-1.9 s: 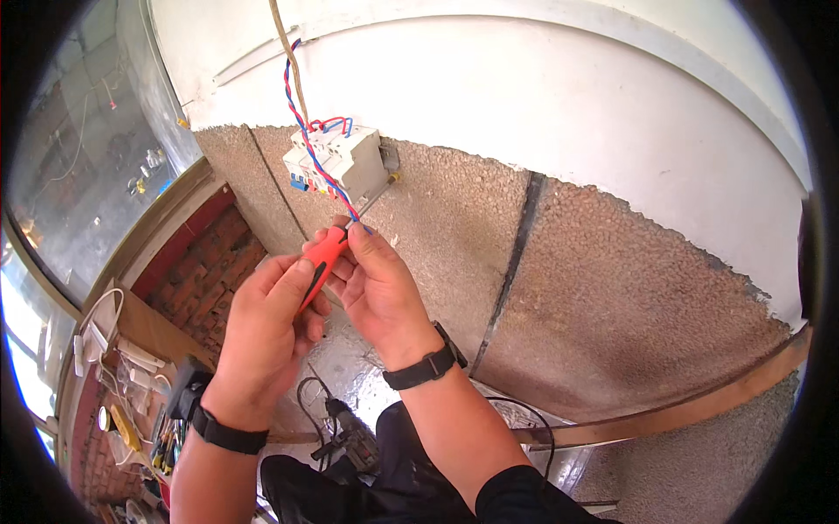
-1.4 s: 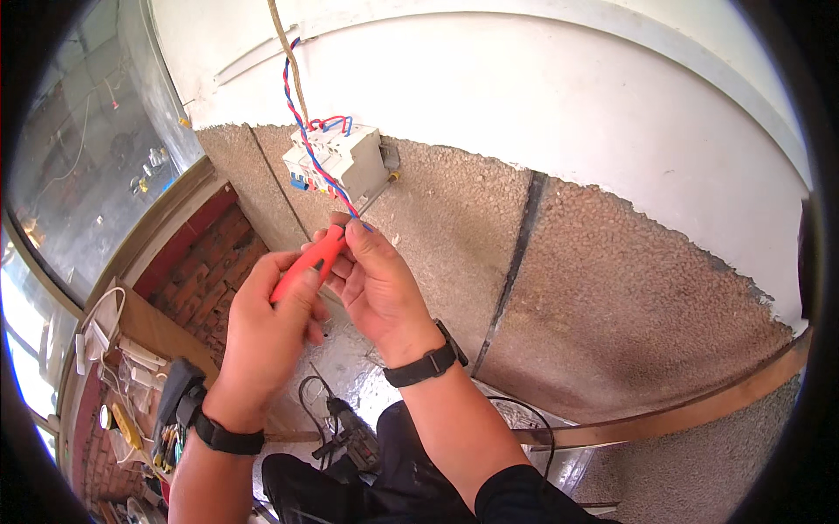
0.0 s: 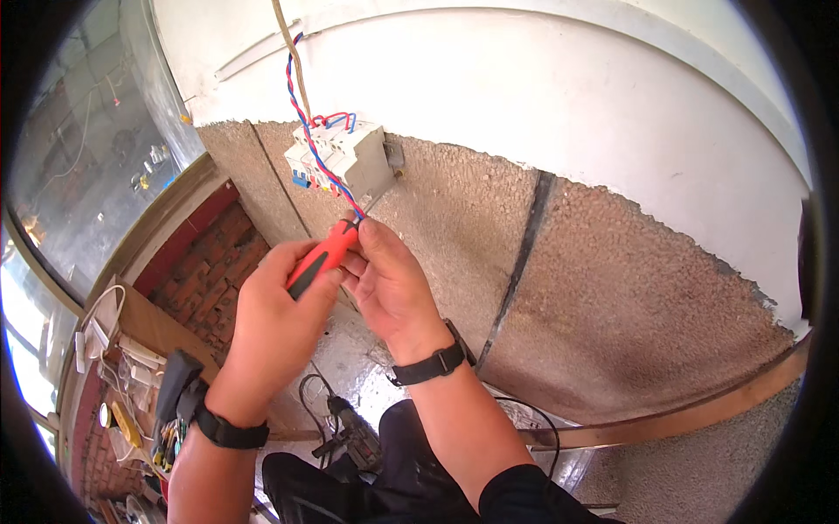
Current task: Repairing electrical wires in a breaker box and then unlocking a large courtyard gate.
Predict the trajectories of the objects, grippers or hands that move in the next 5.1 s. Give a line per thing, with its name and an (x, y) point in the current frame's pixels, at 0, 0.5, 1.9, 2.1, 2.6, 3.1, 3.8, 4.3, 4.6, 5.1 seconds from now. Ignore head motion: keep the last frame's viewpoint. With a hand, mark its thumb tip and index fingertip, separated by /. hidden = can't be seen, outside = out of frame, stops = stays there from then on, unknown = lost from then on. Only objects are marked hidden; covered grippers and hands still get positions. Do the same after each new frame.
red and black screwdriver: (341, 238) (343, 239) (344, 249) (336, 247) (340, 255) (349, 269) (404, 272) (424, 259) (432, 259) (433, 258)
left hand: (339, 285)/(329, 267) (339, 280)/(320, 239) (334, 275)/(312, 245) (307, 269)/(327, 277) (320, 284)/(326, 282) (345, 298)/(340, 287) (412, 309)/(406, 294) (412, 215)/(416, 219) (429, 219)/(433, 231) (426, 209)/(434, 219)
right hand: (372, 226)/(354, 224) (372, 223)/(358, 219) (360, 231)/(348, 223) (353, 230)/(341, 225) (352, 229)/(340, 233) (355, 243)/(345, 251) (391, 263)/(393, 264) (416, 265)/(429, 255) (416, 285)/(421, 282) (423, 276)/(431, 272)

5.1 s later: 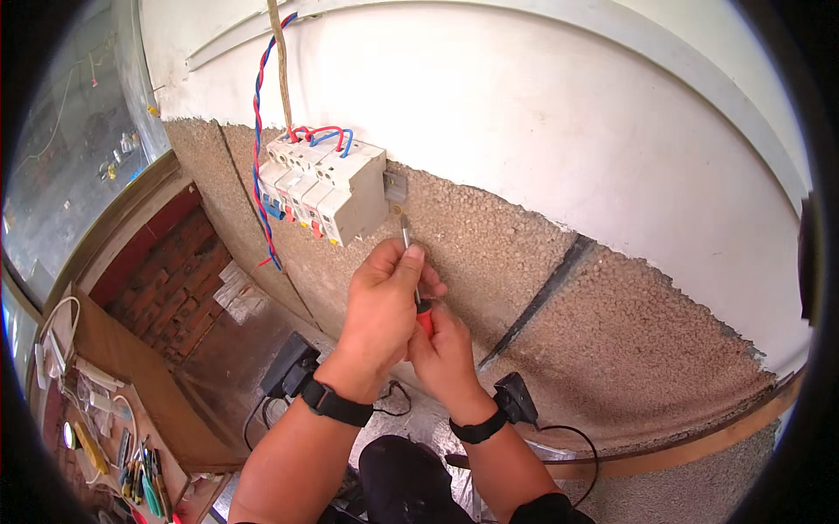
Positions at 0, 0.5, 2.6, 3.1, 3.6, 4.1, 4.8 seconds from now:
red and black screwdriver: (421, 301) (429, 302) (428, 305) (450, 307) (359, 318) (333, 307) (322, 298)
left hand: (418, 248)/(427, 260) (418, 246)/(427, 255) (418, 243)/(427, 253) (397, 224)/(404, 232) (373, 378)/(334, 326) (322, 366)/(311, 339) (303, 367)/(282, 336)
right hand: (408, 320)/(415, 313) (417, 315)/(433, 315) (415, 316)/(421, 330) (444, 317)/(441, 330) (365, 327)/(347, 331) (367, 263)/(343, 260) (359, 261)/(331, 258)

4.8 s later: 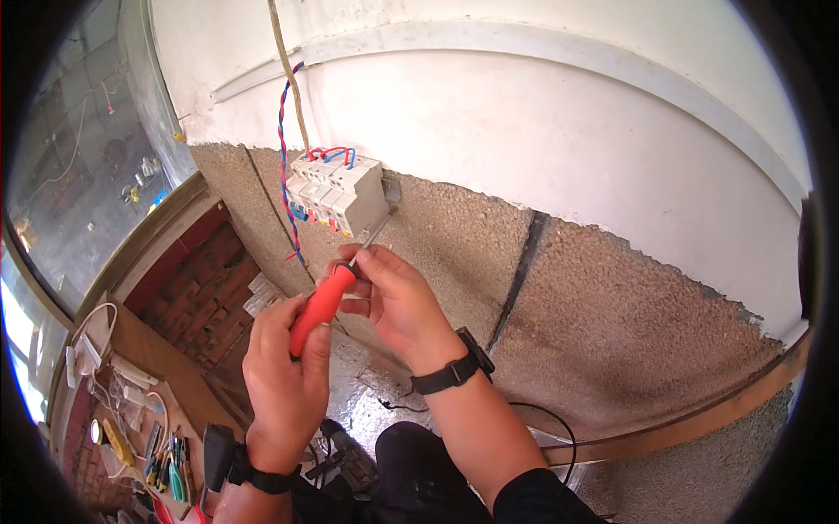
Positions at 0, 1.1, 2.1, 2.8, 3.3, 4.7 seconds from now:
red and black screwdriver: (340, 279) (338, 291) (337, 286) (341, 291) (338, 295) (285, 362)
left hand: (323, 331)/(307, 303) (318, 352)/(324, 340) (308, 347)/(292, 313) (301, 338)/(301, 323) (275, 324)/(306, 318) (239, 388)/(271, 394)
right hand: (369, 251)/(347, 251) (345, 281)/(333, 284) (332, 287)/(325, 284) (342, 289)/(331, 284) (344, 281)/(334, 288) (409, 203)/(402, 218)

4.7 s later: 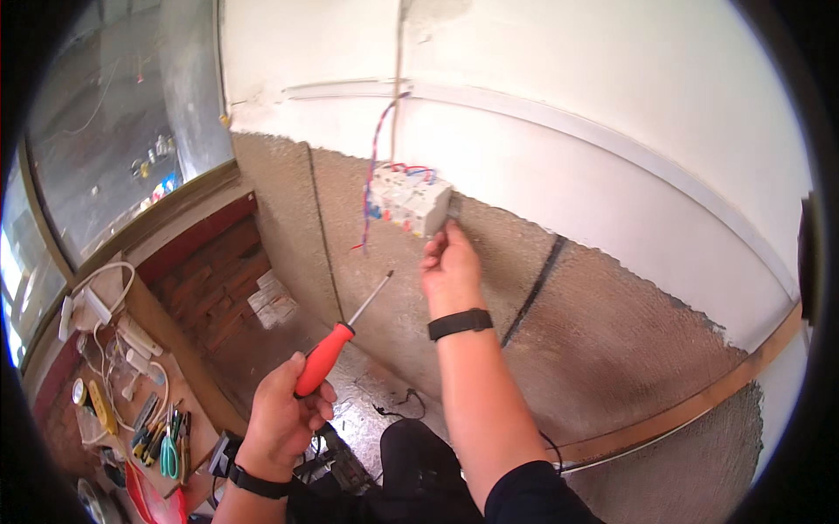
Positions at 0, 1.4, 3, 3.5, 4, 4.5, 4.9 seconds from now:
red and black screwdriver: (340, 335) (176, 229) (106, 239) (92, 263) (90, 269) (89, 281) (90, 287)
left hand: (291, 355)/(318, 365) (183, 320)/(194, 344) (133, 318)/(155, 355) (127, 335)/(153, 369) (124, 340)/(152, 373) (124, 348)/(151, 379) (127, 354)/(155, 387)
right hand: (450, 221)/(445, 232) (482, 264)/(472, 258) (494, 258)/(488, 257) (497, 254)/(489, 256) (497, 253)/(489, 256) (494, 249)/(487, 254) (487, 253)/(481, 258)

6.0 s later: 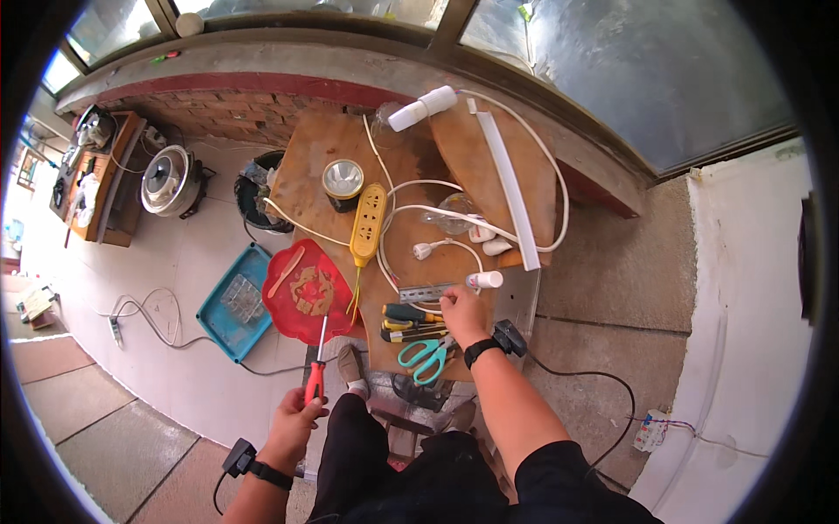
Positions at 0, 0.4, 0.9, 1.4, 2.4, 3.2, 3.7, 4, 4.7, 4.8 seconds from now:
red and black screwdriver: (317, 367) (286, 295) (316, 233) (334, 219) stops
left hand: (320, 400)/(319, 391) (273, 327)/(268, 308) (297, 258)/(296, 238) (318, 250)/(309, 226) (277, 459)/(262, 447) (247, 472)/(241, 466) (270, 462)/(263, 458) (274, 464)/(268, 461) (273, 460)/(269, 460) (266, 457)/(264, 456)
right hand: (443, 298)/(446, 296) (435, 280)/(438, 276) (438, 286)/(442, 279) (432, 293)/(438, 283) (351, 298)/(355, 284) (371, 95)/(378, 86) (387, 78)/(393, 60) (387, 85)/(390, 74) (375, 71)/(373, 67) (338, 81)/(334, 76)

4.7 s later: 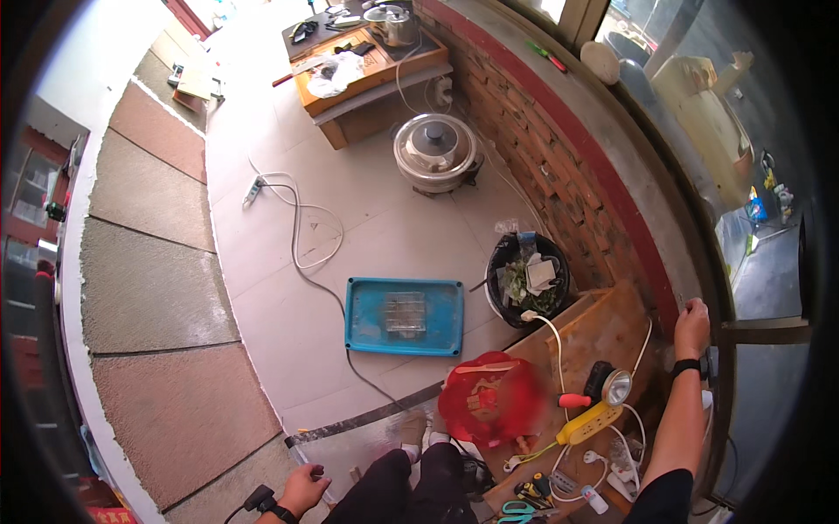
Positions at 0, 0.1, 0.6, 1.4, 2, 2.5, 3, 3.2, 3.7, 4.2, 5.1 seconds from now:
small silver keys: hidden (667, 292) (279, 415) (104, 163) (124, 88) (172, 34) (192, 8) outside outside outside outside
left hand: (328, 481)/(320, 471) (328, 477)/(321, 468) (259, 421)/(271, 407) (99, 168)/(106, 164) (120, 91)/(123, 92) (166, 37)/(168, 38) (187, 9)/(189, 9) (193, 1)/(195, 1) outside outside unknown
right hand: (689, 312)/(691, 306) (676, 307)/(677, 300) (289, 422)/(294, 415) (106, 155)/(109, 160) (132, 75)/(131, 82) (179, 27)/(176, 32) (199, 2)/(196, 6) outside outside outside outside

